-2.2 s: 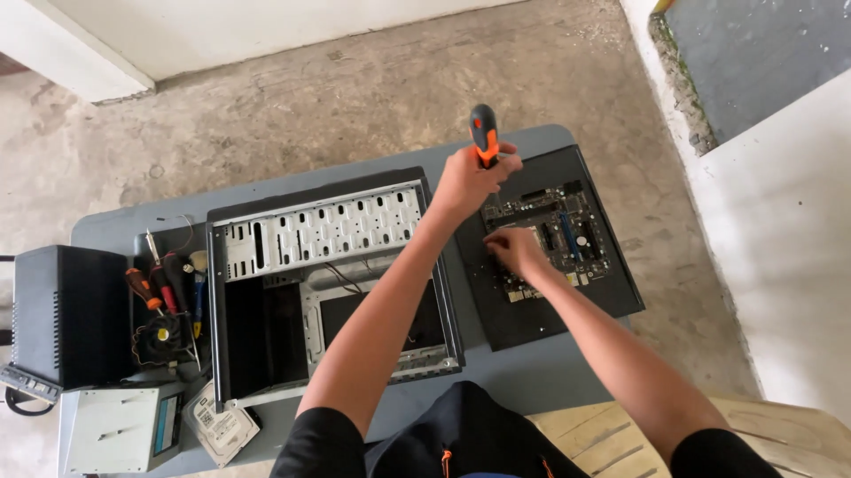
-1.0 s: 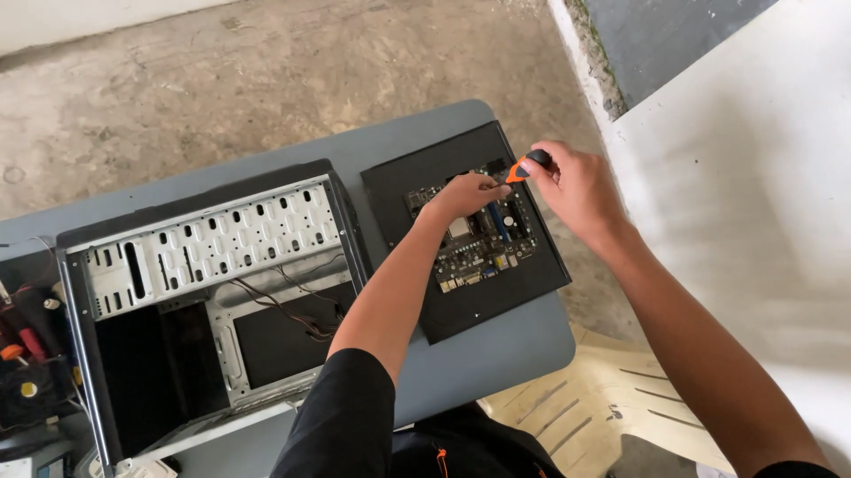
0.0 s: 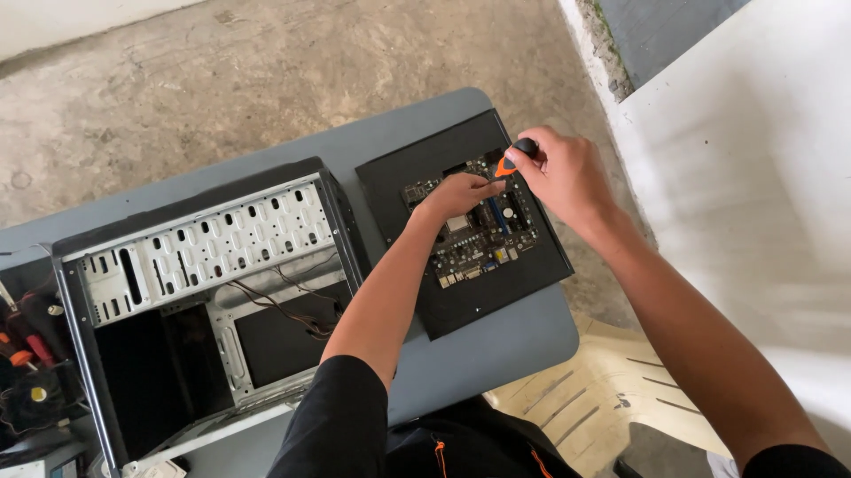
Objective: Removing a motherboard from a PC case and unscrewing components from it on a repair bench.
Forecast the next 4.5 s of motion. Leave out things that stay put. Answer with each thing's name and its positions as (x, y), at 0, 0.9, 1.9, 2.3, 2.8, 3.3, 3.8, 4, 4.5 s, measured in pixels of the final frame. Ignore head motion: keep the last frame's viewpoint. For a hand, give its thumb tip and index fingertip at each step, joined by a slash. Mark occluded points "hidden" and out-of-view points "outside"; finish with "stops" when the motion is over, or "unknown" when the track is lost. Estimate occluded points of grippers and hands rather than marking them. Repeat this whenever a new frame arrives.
orange and black screwdriver: (505, 167) (488, 174) (496, 171) (498, 173) (494, 166) (491, 166) (491, 163) (494, 166) (503, 170)
motherboard: (472, 224) (472, 224) (491, 221) (489, 220) (490, 219) (489, 221) (486, 224) (484, 224) (463, 221)
left hand: (507, 185)/(495, 196) (498, 191)/(485, 190) (447, 231)/(440, 210) (425, 214)/(421, 206) (421, 215)/(421, 206) (444, 241)/(422, 211) (435, 229)/(417, 215) (433, 226)/(417, 211) (415, 214)/(407, 183)
right hand: (513, 154)/(522, 139) (487, 167)/(510, 174) (500, 167)/(522, 179) (500, 169)/(526, 179) (497, 156)/(522, 171) (495, 153)/(520, 170) (496, 148)/(525, 164) (500, 151)/(526, 167) (514, 160)/(522, 172)

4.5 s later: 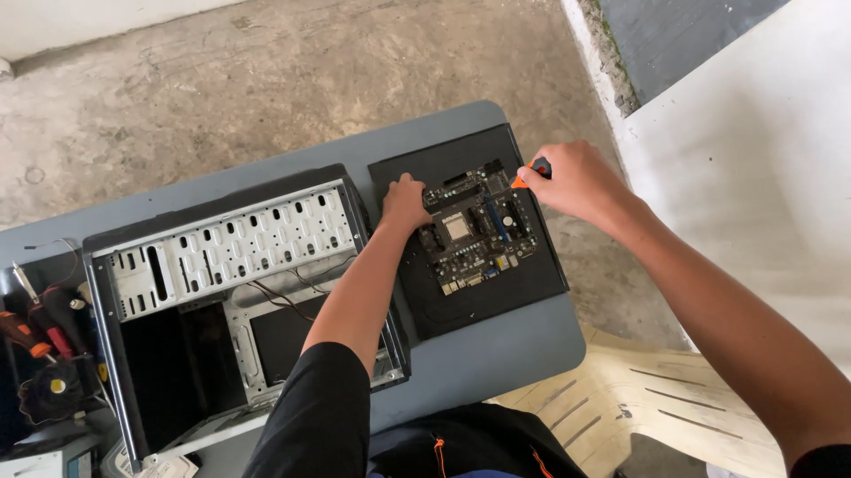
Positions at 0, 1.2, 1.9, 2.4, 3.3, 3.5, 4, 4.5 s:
orange and black screwdriver: (521, 181) (515, 174) (492, 189) (492, 190) (487, 184) (484, 176) (498, 177) (490, 177)
left hand: (428, 220)/(421, 190) (461, 234)/(481, 201) (472, 218)/(483, 189) (442, 237)/(452, 214) (506, 193)/(495, 190) (504, 190)/(483, 191) (510, 191)/(494, 187) (508, 184)/(496, 189)
right hand: (533, 172)/(540, 183) (522, 155)/(540, 174) (494, 187)/(519, 202) (497, 199)/(514, 196) (525, 174)/(507, 197) (491, 165)/(498, 143) (496, 157)/(513, 133) (480, 168)/(502, 143)

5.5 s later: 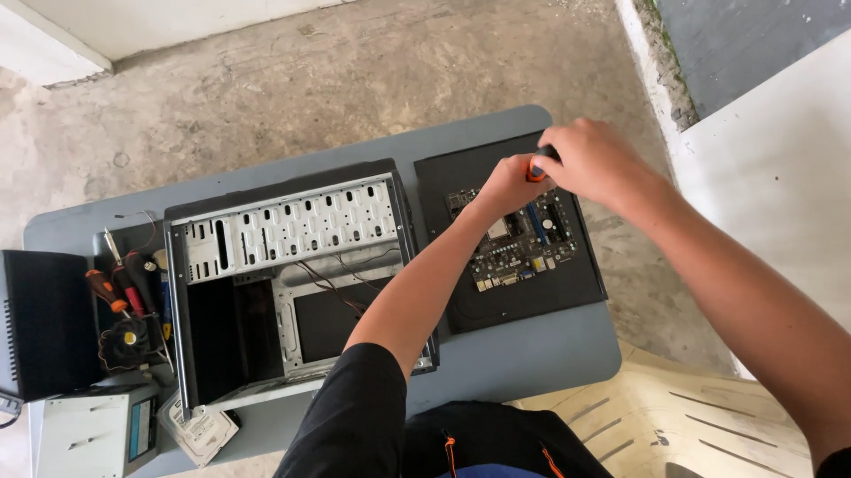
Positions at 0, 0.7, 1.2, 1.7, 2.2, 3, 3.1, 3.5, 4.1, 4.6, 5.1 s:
orange and black screwdriver: (536, 171) (547, 165) (518, 127) (451, 153) (300, 275) (176, 356) (165, 359) (173, 344) (167, 348) (334, 314) (359, 310)
black plastic cooler bracket: (515, 224) (515, 224) (515, 224) (515, 224) (515, 224) (517, 219) (522, 223) (481, 232) (465, 288) (457, 298) (467, 278)
black plastic cooler bracket: hidden hidden (476, 237) (476, 237) (476, 237) (476, 237) (476, 237) (479, 232) (462, 290) (453, 303) (449, 310)
left hand: (555, 184)/(538, 185) (554, 181)/(551, 174) (539, 142)/(533, 134) (484, 166)/(477, 155) (340, 266)/(339, 254) (186, 346)/(219, 334) (177, 352)/(210, 339) (187, 331)/(222, 323) (179, 338)/(213, 328) (350, 330)/(340, 319) (355, 317)/(357, 303)
right hand: (542, 163)/(543, 154) (593, 124)/(575, 133) (510, 208)/(521, 181) (467, 229)/(459, 220) (523, 214)/(525, 210) (526, 209)/(528, 205) (538, 214)/(524, 213) (477, 237)/(493, 248) (455, 290)/(458, 284) (458, 308)/(458, 292) (456, 277)/(458, 274)

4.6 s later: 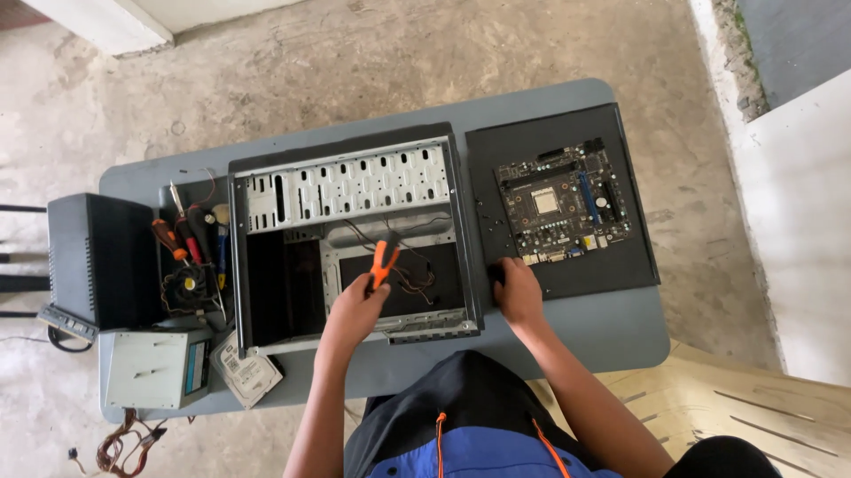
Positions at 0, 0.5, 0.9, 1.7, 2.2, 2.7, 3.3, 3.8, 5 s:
orange and black screwdriver: (380, 271) (399, 275) (402, 296) stops
black plastic cooler bracket: (496, 274) (507, 254) (516, 286) (515, 290) (506, 294) (465, 291) (479, 288) (479, 285) (496, 286)
small screw: hidden hidden hidden hidden hidden (547, 296) (549, 284) (537, 288) (517, 279)
left hand: (391, 292)/(381, 283) (393, 285)/(395, 273) (396, 290)/(394, 272) (393, 254)/(394, 250) (527, 297)/(532, 274) (481, 277)/(492, 297) (478, 287)/(480, 296) (477, 286)/(486, 293) (509, 292)/(507, 267)
right hand: (496, 283)/(498, 267) (497, 251)/(499, 248) (487, 217)/(488, 216) (511, 293)/(516, 292) (502, 311)/(503, 315) (560, 306)/(555, 298) (561, 284)/(546, 280) (549, 293)/(530, 284) (517, 294)/(521, 282)

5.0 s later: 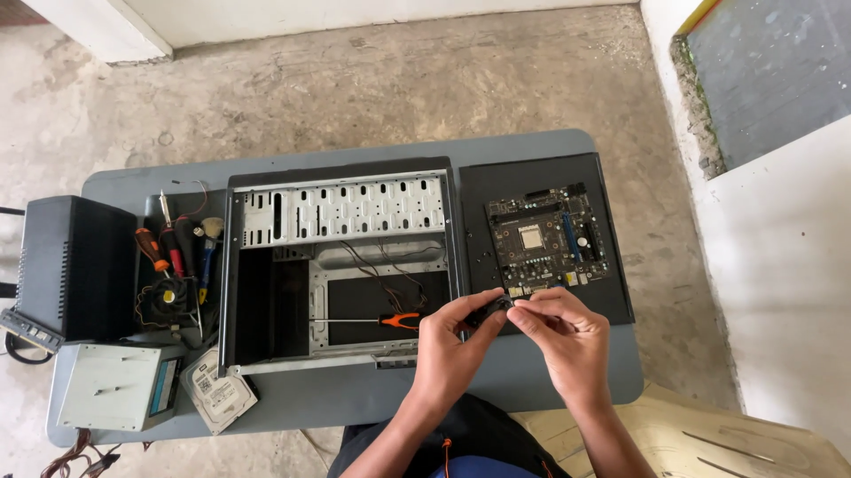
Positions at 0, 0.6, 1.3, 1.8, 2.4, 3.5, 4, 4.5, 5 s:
black plastic cooler bracket: (489, 309) (466, 350) (453, 375) (483, 342) (461, 328) (443, 317) (443, 316) (430, 311) (405, 315)
left hand: (505, 314)/(503, 291) (494, 356)/(491, 328) (486, 380)/(486, 346) (472, 348)/(474, 329) (453, 326)/(462, 305) (452, 307)/(464, 280) (443, 316)/(451, 285) (426, 312)/(431, 289) (403, 316)/(405, 291)
right hand: (512, 318)/(516, 306) (493, 352)/(497, 348) (490, 364)/(491, 371) (478, 336)/(487, 335) (491, 254)/(489, 245) (462, 341)/(462, 338) (462, 337)/(462, 342) (482, 231)/(484, 227) (487, 237)/(486, 236)

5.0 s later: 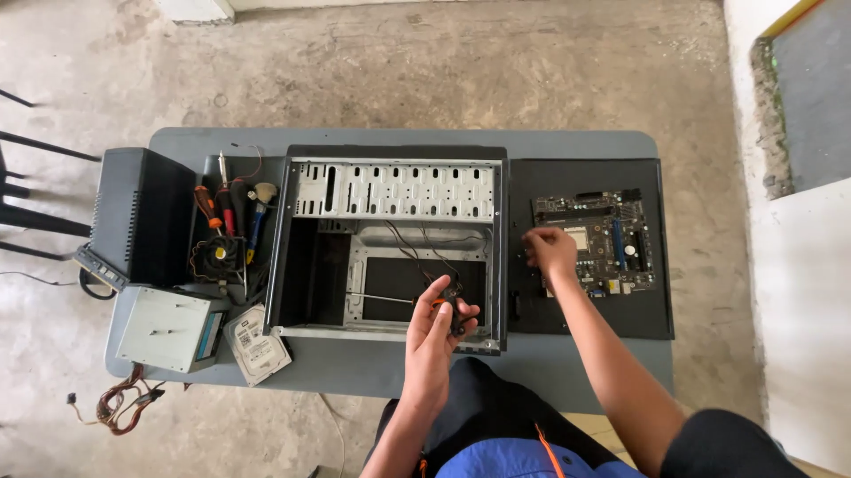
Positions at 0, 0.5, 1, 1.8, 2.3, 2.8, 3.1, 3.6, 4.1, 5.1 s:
black plastic cooler bracket: (453, 308) (494, 304) (541, 339) (544, 314) stops
black plastic cooler bracket: (515, 305) (515, 305) (515, 305) (515, 305) (514, 294) (534, 281) (575, 331) (520, 338) (481, 353) (510, 304)
small screw: (524, 238) (529, 323) (578, 306) (634, 347) (628, 344) (629, 346) (619, 331) (548, 324) (520, 336) hidden
left hand: (445, 306)/(448, 281) (487, 293)/(490, 262) (543, 327)/(548, 297) (541, 318)/(547, 310) (525, 305)/(527, 288) (531, 288)/(532, 266) (572, 321)/(556, 283) (520, 325)/(511, 278) (508, 346)/(502, 283) (528, 312)/(526, 299)
right hand: (530, 236)/(529, 235) (534, 328)/(526, 314) (587, 315)/(586, 302) (639, 351)/(638, 344) (631, 349)/(630, 340) (633, 352)/(631, 342) (627, 334)/(626, 322) (552, 334)/(552, 321) (521, 340)/(519, 331) (529, 319)/(537, 307)

